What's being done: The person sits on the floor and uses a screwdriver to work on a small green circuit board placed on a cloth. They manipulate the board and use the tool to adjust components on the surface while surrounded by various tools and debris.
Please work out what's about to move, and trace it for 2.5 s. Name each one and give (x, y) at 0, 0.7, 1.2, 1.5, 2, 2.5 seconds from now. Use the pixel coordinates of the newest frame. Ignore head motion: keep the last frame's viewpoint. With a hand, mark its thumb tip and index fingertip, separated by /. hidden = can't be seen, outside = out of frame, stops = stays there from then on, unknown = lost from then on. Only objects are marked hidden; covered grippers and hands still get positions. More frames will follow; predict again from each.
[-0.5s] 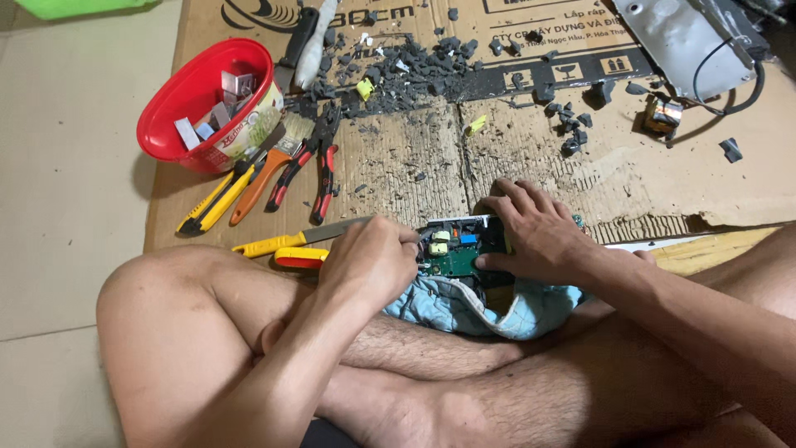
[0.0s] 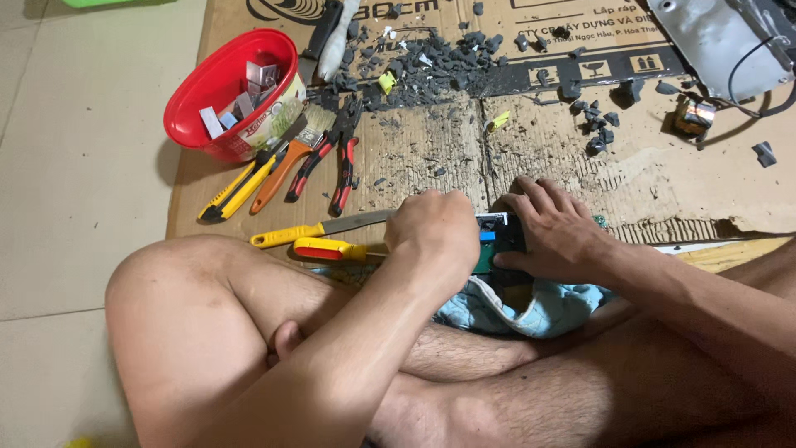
left hand: (447, 232)/(457, 238) (466, 252)/(459, 259) (423, 235)/(416, 247) (431, 237)/(422, 239) (496, 237)/(491, 245) (433, 256)/(434, 258)
right hand: (488, 267)/(501, 198) (498, 259)/(506, 199) (488, 261)/(501, 197) (486, 262)/(498, 197) (505, 245)/(501, 202) (488, 259)/(501, 197)

